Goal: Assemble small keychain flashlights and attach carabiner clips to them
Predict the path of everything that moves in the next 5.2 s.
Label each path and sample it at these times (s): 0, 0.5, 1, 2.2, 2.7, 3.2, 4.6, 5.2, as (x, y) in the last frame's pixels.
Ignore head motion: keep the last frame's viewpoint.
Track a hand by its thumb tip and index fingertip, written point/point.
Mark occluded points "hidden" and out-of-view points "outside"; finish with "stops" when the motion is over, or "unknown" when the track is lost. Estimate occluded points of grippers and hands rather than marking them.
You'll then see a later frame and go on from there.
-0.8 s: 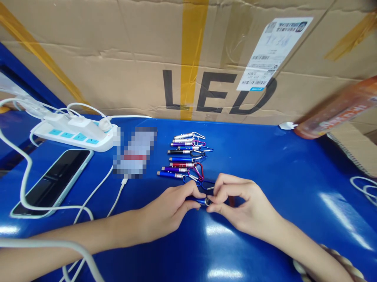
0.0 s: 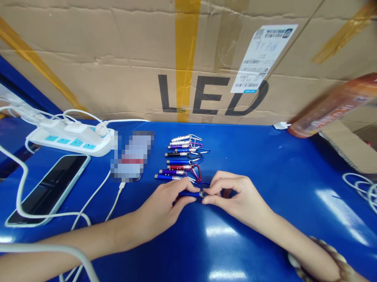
blue flashlight body: (191, 194) (197, 200) (195, 199) (193, 199) (194, 196) (190, 194) (190, 201) (193, 204)
small metal end cap: (202, 193) (206, 201) (203, 199) (204, 198) (203, 196) (201, 193) (202, 200) (205, 207)
left hand: (193, 195)/(199, 196) (195, 198)/(210, 199) (196, 199)/(204, 207) (193, 198)/(202, 197) (195, 198)/(210, 191) (195, 193)/(198, 202) (193, 200)/(197, 206) (196, 205)/(201, 210)
right hand: (199, 200)/(206, 202) (200, 205)/(215, 203) (213, 199)/(205, 202) (199, 204)/(215, 208) (199, 201)/(216, 202) (209, 196)/(200, 193) (200, 203)/(208, 206) (203, 212)/(208, 205)

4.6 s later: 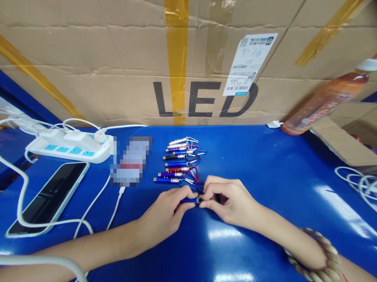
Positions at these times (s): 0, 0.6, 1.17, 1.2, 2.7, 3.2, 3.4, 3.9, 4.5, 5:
left hand: (192, 200)/(196, 206) (195, 205)/(200, 210) (196, 204)/(204, 208) (196, 202)/(203, 206) (196, 206)/(193, 213) (197, 208)/(194, 213) (197, 208)/(195, 212) (199, 202)/(195, 209) (201, 205)/(208, 202) (200, 198)/(203, 203)
right hand: (198, 203)/(206, 206) (201, 212)/(206, 205) (200, 206)/(205, 198) (200, 203)/(203, 196) (198, 205)/(209, 209) (198, 202)/(211, 212) (197, 201)/(211, 211) (199, 194)/(210, 207) (202, 208)/(215, 209) (203, 202)/(198, 196)

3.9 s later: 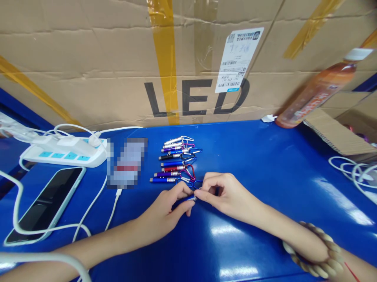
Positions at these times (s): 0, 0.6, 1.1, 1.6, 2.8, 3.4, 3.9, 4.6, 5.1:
blue flashlight body: (186, 199) (188, 203) (188, 196) (189, 203) (187, 197) (187, 208) (185, 201) (185, 198) (185, 198)
small metal end cap: (196, 195) (199, 202) (196, 195) (199, 203) (195, 198) (198, 210) (195, 200) (194, 197) (195, 197)
left hand: (194, 200)/(190, 207) (196, 203)/(203, 199) (194, 196)/(199, 200) (195, 206)/(196, 217) (196, 199)/(198, 209) (193, 210)/(195, 217) (191, 203)/(188, 209) (193, 199)/(194, 203) (194, 201)/(198, 202)
right hand: (194, 191)/(205, 204) (196, 205)/(210, 206) (198, 200)/(193, 194) (195, 211)/(200, 201) (204, 197)/(196, 204) (198, 211)/(199, 214) (192, 201)/(202, 207) (192, 196)/(205, 204) (192, 195)/(207, 202)

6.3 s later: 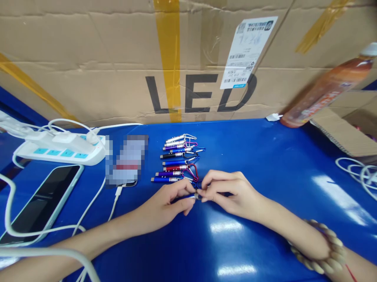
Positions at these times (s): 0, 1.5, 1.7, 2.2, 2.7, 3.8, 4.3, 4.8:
blue flashlight body: (187, 197) (188, 202) (188, 201) (188, 198) (188, 193) (182, 183) (133, 169) (157, 210)
small metal end cap: (198, 195) (200, 200) (199, 199) (199, 197) (198, 192) (188, 182) (142, 165) (168, 210)
left hand: (196, 199)/(193, 204) (197, 204)/(198, 208) (197, 204)/(203, 197) (198, 198)/(200, 211) (198, 193)/(200, 205) (191, 185)/(194, 190) (146, 169)/(155, 169) (166, 212)/(175, 216)
right hand: (204, 195)/(203, 202) (198, 201)/(210, 207) (196, 200)/(208, 206) (197, 204)/(205, 198) (201, 198)/(197, 189) (208, 191)/(199, 173) (201, 192)/(193, 178) (185, 215)/(178, 199)

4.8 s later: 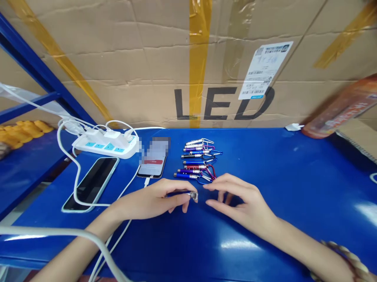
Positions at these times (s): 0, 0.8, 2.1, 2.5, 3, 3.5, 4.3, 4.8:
blue flashlight body: (184, 193) (176, 176) (187, 183) (185, 179) (181, 176) (171, 165) (165, 162) (164, 161)
small metal end cap: (194, 195) (185, 176) (193, 182) (192, 177) (190, 174) (226, 158) (274, 137) (270, 138)
left hand: (193, 195)/(199, 201) (184, 176)/(186, 189) (186, 182)/(197, 180) (181, 178)/(194, 176) (184, 178)/(193, 173) (177, 162)/(181, 161) (174, 155)/(174, 154) (173, 154)/(173, 153)
right hand: (208, 201)/(202, 188) (185, 181)/(180, 176) (188, 189)/(200, 185) (185, 185)/(197, 184) (186, 174)/(193, 180) (232, 183)/(225, 178) (305, 129)/(295, 123) (274, 139)/(268, 140)

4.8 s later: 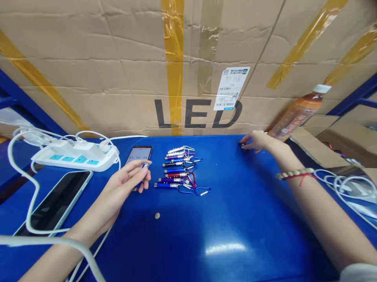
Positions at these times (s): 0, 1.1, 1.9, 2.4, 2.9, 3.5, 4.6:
blue flashlight body: (141, 173) (144, 174) (152, 185) (160, 195) (158, 197) (154, 185) (161, 191)
small metal end cap: (242, 145) hidden hidden hidden hidden (205, 174) (184, 169)
silver button battery: (187, 182) (187, 182) (185, 182) (169, 182) (160, 195) (155, 184) hidden
left hand: (151, 166)/(152, 164) (155, 174)/(151, 170) (161, 186)/(160, 183) (169, 200)/(164, 192) (169, 200)/(161, 195) (162, 186)/(158, 184) (168, 193)/(165, 191)
right hand: (244, 146)/(240, 147) (205, 175)/(197, 172) (191, 183)/(186, 183) (174, 183)/(171, 181) (167, 196)/(165, 192) (164, 216)/(162, 215) (189, 173)/(187, 168)

